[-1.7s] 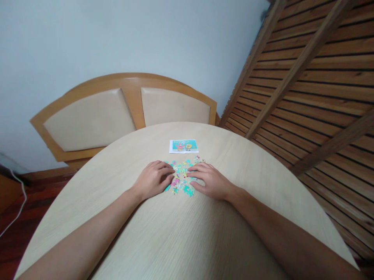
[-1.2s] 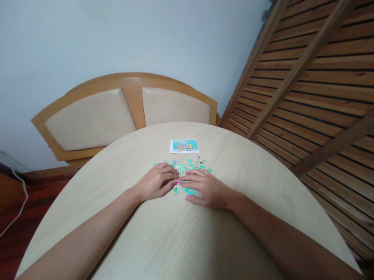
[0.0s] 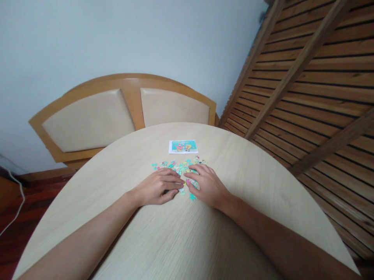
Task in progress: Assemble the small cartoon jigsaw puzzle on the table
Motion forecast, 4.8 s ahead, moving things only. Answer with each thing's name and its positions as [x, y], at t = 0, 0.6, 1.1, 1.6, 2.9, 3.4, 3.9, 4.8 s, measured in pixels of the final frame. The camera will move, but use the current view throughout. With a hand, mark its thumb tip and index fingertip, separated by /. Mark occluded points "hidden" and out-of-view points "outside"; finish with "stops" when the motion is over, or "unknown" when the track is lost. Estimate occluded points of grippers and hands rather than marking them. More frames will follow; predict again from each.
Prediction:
pile of small cartoon jigsaw pieces: [181, 172] [181, 172] [181, 172] [184, 174] [181, 177] [182, 179] stops
pink jigsaw piece: [188, 182] [189, 181] [189, 181] [206, 162] hidden hidden hidden hidden
left hand: [178, 191]/[187, 190] [179, 191]/[187, 190] [178, 191]/[186, 190] [177, 188]/[182, 186] [179, 184]/[176, 164] [177, 184]/[183, 173] [180, 190]/[189, 183] [177, 181]/[178, 166]
right hand: [188, 182]/[184, 176] [189, 183]/[188, 180] [188, 182]/[185, 181] [205, 163]/[202, 162] [186, 200]/[184, 170] [186, 191]/[187, 168] [196, 175]/[192, 162] [200, 177]/[188, 165]

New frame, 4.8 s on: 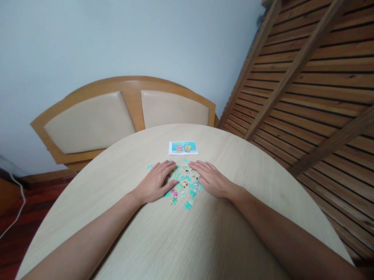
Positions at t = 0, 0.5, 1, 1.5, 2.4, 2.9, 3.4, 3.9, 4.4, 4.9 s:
pile of small cartoon jigsaw pieces: [183, 180] [185, 180] [185, 181] [186, 180] [186, 179] [187, 177] [187, 176] [183, 175] [180, 172] [180, 172]
light blue jigsaw piece: hidden hidden hidden hidden hidden hidden hidden [197, 210] [193, 208] [190, 204]
left hand: [177, 182]/[178, 167] [171, 177]/[166, 164] [176, 184]/[170, 165] [179, 188]/[173, 165] [186, 197]/[179, 167] [190, 198]/[183, 169] [190, 190]/[182, 166] [183, 187]/[184, 181] [186, 215]/[196, 215] [184, 206]/[190, 206]
right hand: [199, 177]/[188, 165] [206, 162]/[201, 157] [205, 178]/[199, 161] [202, 179]/[197, 162] [200, 174]/[197, 163] [199, 175]/[197, 163] [197, 179]/[195, 164] [192, 207]/[182, 171] [201, 172]/[196, 175] [198, 183]/[194, 183]

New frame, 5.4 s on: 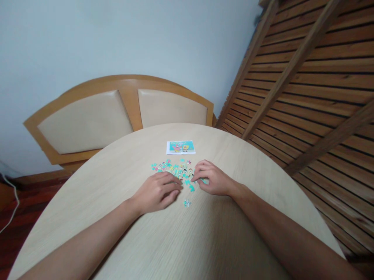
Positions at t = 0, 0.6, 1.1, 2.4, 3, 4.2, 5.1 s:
blue and pink jigsaw piece: hidden hidden [197, 169] [194, 210] [192, 209] [191, 213] [191, 213]
left hand: [179, 193]/[184, 192] [174, 181]/[177, 177] [177, 185]/[180, 185] [182, 212]/[192, 204] [181, 212]/[192, 204] [178, 198]/[186, 187] [182, 213]/[191, 205]
right hand: [197, 180]/[191, 181] [193, 177]/[187, 168] [197, 170]/[196, 172] [194, 214]/[194, 206] [192, 213]/[193, 206] [191, 202]/[186, 186] [197, 188]/[192, 179]

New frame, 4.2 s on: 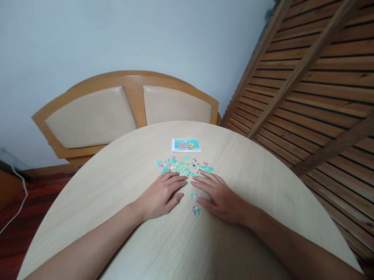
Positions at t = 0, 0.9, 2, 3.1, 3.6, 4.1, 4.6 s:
pink jigsaw piece: hidden hidden hidden hidden hidden [172, 186] [158, 180]
left hand: [183, 195]/[191, 184] [187, 210]/[197, 202] [170, 177]/[170, 165] [163, 173]/[162, 164] [165, 178]/[165, 176] [169, 185]/[172, 184] [157, 181]/[153, 189]
right hand: [197, 200]/[191, 184] [202, 186]/[196, 177] [211, 179]/[209, 170] [211, 178]/[209, 170] [218, 175]/[214, 176] [212, 178]/[208, 176] [206, 188]/[200, 181]

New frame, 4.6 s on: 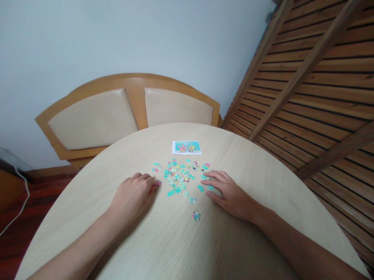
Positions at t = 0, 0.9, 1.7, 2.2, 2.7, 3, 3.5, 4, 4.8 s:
light blue jigsaw piece: [193, 200] [193, 200] [193, 200] [193, 200] [192, 200] [190, 206] stops
left hand: [157, 185]/[153, 192] [169, 196]/[174, 191] [175, 192]/[180, 186] [174, 190]/[179, 189] [170, 186]/[176, 184] [179, 195]/[185, 191] [190, 208]/[195, 204] [189, 221]/[198, 219] [182, 199]/[183, 197]
right hand: [207, 192]/[201, 184] [206, 192]/[201, 185] [206, 192]/[200, 185] [207, 191]/[201, 183] [202, 215]/[192, 205] [199, 220]/[191, 211] [196, 204]/[194, 198] [204, 196]/[197, 197] [199, 210]/[189, 205]

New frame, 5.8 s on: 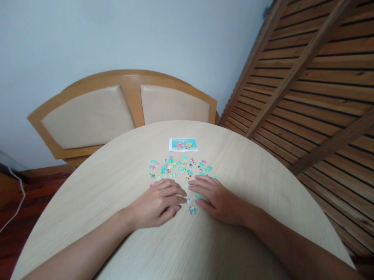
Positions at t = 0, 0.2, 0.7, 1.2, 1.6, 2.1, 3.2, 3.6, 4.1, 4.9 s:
left hand: [179, 206]/[189, 204] [181, 212]/[193, 205] [182, 211]/[192, 200] [180, 210]/[189, 201] [181, 214]/[192, 204] [183, 214]/[194, 205] stops
right hand: [196, 201]/[187, 190] [195, 201]/[185, 194] [196, 200]/[185, 192] [198, 195]/[189, 189] [197, 195]/[188, 189] [194, 195]/[190, 193] [194, 190]/[191, 190] [194, 191]/[191, 188] [196, 194]/[192, 190] [196, 197]/[191, 200]

